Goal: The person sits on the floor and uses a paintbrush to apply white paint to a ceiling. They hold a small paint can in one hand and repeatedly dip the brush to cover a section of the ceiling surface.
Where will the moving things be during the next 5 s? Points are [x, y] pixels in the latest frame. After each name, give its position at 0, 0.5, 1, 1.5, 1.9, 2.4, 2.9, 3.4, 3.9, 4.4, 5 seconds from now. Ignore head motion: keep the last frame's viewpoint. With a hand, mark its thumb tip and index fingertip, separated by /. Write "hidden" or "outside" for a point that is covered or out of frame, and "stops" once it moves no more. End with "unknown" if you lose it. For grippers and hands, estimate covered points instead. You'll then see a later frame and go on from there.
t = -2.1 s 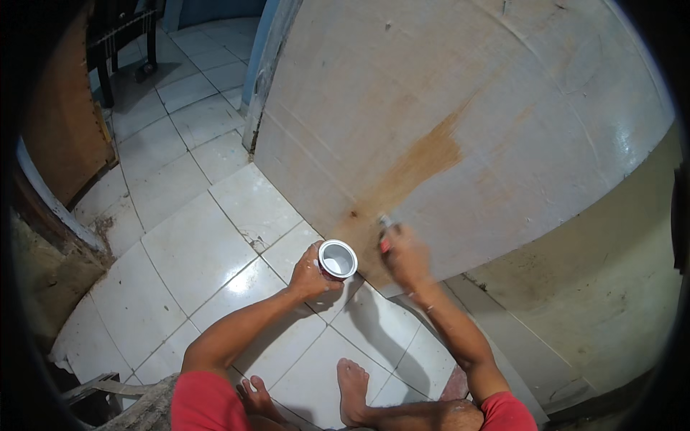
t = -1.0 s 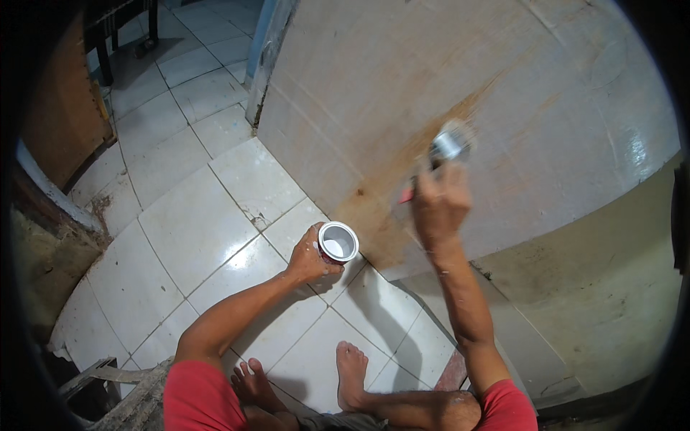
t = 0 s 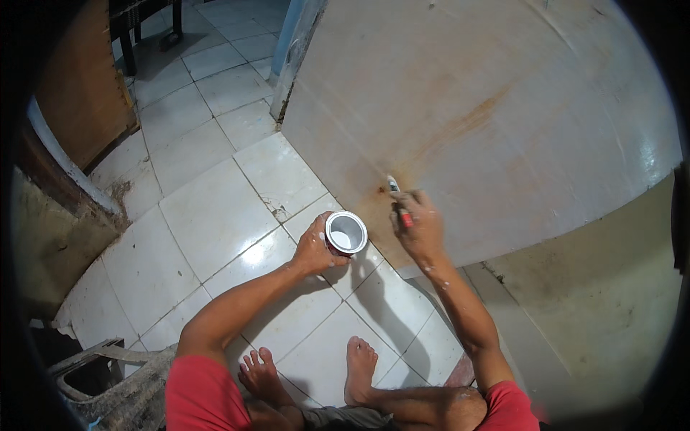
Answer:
small metal paint can: [345, 234] [351, 248] [350, 251] [351, 254] [352, 254] [352, 252] [351, 252] [353, 252] [355, 250] [357, 238] [374, 217]
paintbrush with red-tipped black handle: [399, 200] [370, 241] [367, 245] [360, 248] [361, 248] [369, 251] [383, 245] [403, 236] [393, 233] [397, 236] [482, 159]
left hand: [348, 261]/[332, 214] [350, 274]/[347, 225] [349, 277]/[348, 228] [351, 280]/[350, 230] [353, 281]/[351, 232] [350, 278]/[348, 229] [347, 277]/[344, 229] [349, 277]/[345, 228] [353, 278]/[348, 226] [357, 267]/[347, 216] [375, 244]/[358, 195]
right hand: [394, 213]/[395, 197] [367, 248]/[370, 240] [363, 252]/[366, 243] [356, 261]/[361, 253] [356, 260]/[361, 250] [359, 259]/[365, 249] [379, 248]/[383, 243] [401, 239]/[405, 235] [392, 240]/[391, 230] [396, 237]/[399, 232] [480, 162]/[486, 159]

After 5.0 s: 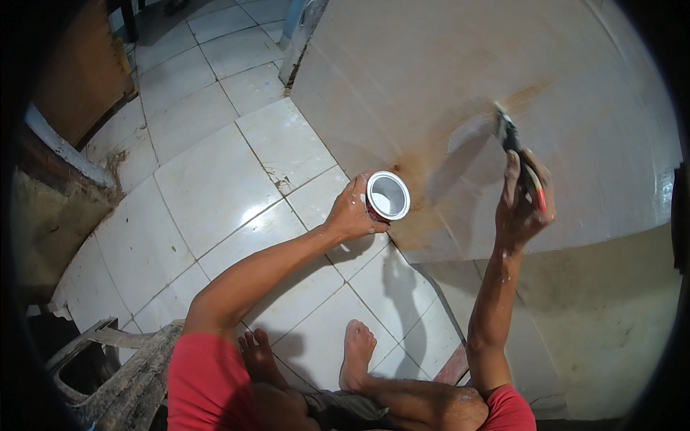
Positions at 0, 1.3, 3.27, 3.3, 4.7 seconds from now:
small metal paint can: [387, 197] [368, 221] [315, 261] [314, 262] [321, 270]
paintbrush with red-tipped black handle: [516, 152] [446, 156] [414, 194] [425, 193] [398, 195]
left hand: [386, 227]/[371, 172] [366, 250]/[355, 199] [326, 286]/[300, 241] [324, 287]/[298, 243] [328, 294]/[304, 248]
right hand: [514, 155]/[520, 152] [445, 158]/[450, 151] [411, 210]/[409, 196] [420, 203]/[420, 187] [395, 204]/[395, 198]

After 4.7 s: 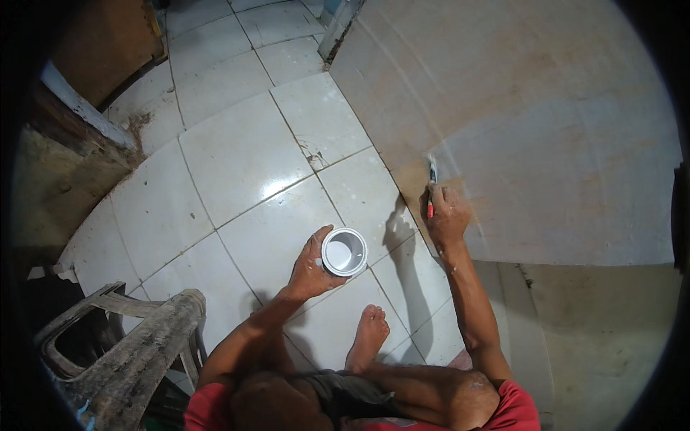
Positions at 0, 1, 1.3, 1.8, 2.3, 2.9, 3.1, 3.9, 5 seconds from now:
paintbrush with red-tipped black handle: [432, 184] [403, 192] [432, 182] [404, 190] [403, 195] [423, 180] [428, 177] [452, 177] [352, 252]
right hand: [428, 193]/[429, 187] [399, 201]/[399, 191] [423, 192]/[427, 180] [405, 203]/[401, 190] [401, 203]/[399, 190] [415, 187]/[419, 174] [424, 182]/[426, 174] [447, 182]/[449, 170] [353, 261]/[353, 247]

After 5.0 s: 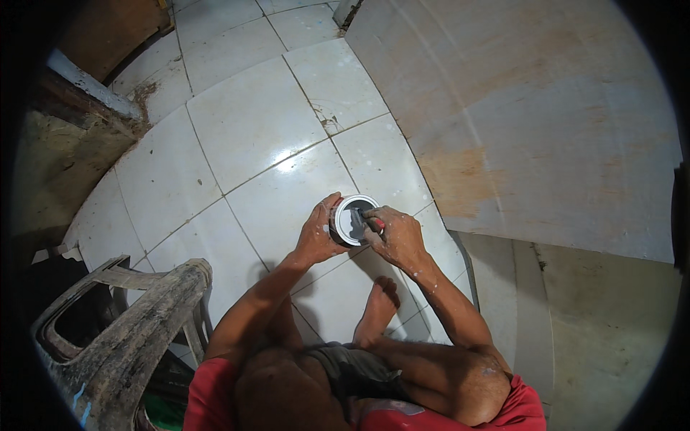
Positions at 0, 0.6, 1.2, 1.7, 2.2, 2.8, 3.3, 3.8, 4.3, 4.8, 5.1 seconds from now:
paintbrush with red-tipped black handle: [367, 220] [369, 221] [374, 237] [393, 220] [398, 227] [455, 186] [430, 189] [431, 183] [425, 176] [435, 172] [495, 172]
right hand: [367, 230]/[368, 215] [368, 232]/[368, 216] [378, 249]/[373, 234] [401, 223]/[403, 216] [402, 241]/[400, 225] [452, 194]/[456, 181] [430, 200]/[430, 187] [428, 195]/[427, 179] [420, 191]/[421, 172] [432, 185]/[434, 171] [482, 186]/[486, 171]

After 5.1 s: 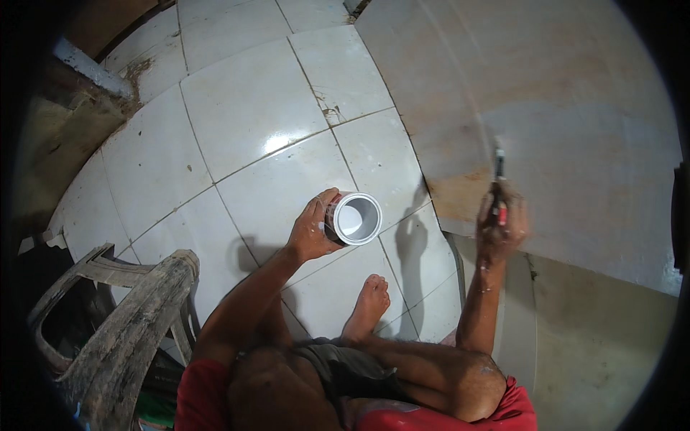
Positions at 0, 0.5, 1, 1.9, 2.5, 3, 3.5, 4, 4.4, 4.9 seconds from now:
paintbrush with red-tipped black handle: [500, 181] [487, 172] [476, 172] [459, 196] [496, 216] [366, 218] [365, 241] [390, 224] [404, 227] [491, 215]
right hand: [486, 193]/[492, 179] [474, 179]/[483, 167] [465, 184]/[472, 171] [455, 207]/[459, 194] [493, 228]/[497, 218] [364, 226]/[367, 212] [368, 254]/[364, 239] [391, 229]/[394, 223] [408, 229]/[410, 223] [488, 229]/[494, 221]

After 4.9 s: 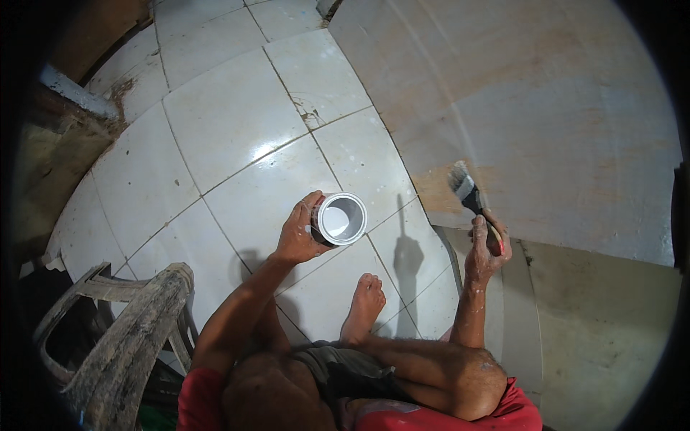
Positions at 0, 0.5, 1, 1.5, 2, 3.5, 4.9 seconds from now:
paintbrush with red-tipped black handle: [477, 205] [450, 212] [467, 208] [456, 190] [424, 201] [440, 202] [435, 222]
right hand: [475, 219]/[480, 210] [443, 224]/[449, 213] [459, 219]/[465, 206] [456, 201]/[461, 188] [423, 216]/[425, 200] [436, 213]/[439, 201] [426, 235]/[429, 223]

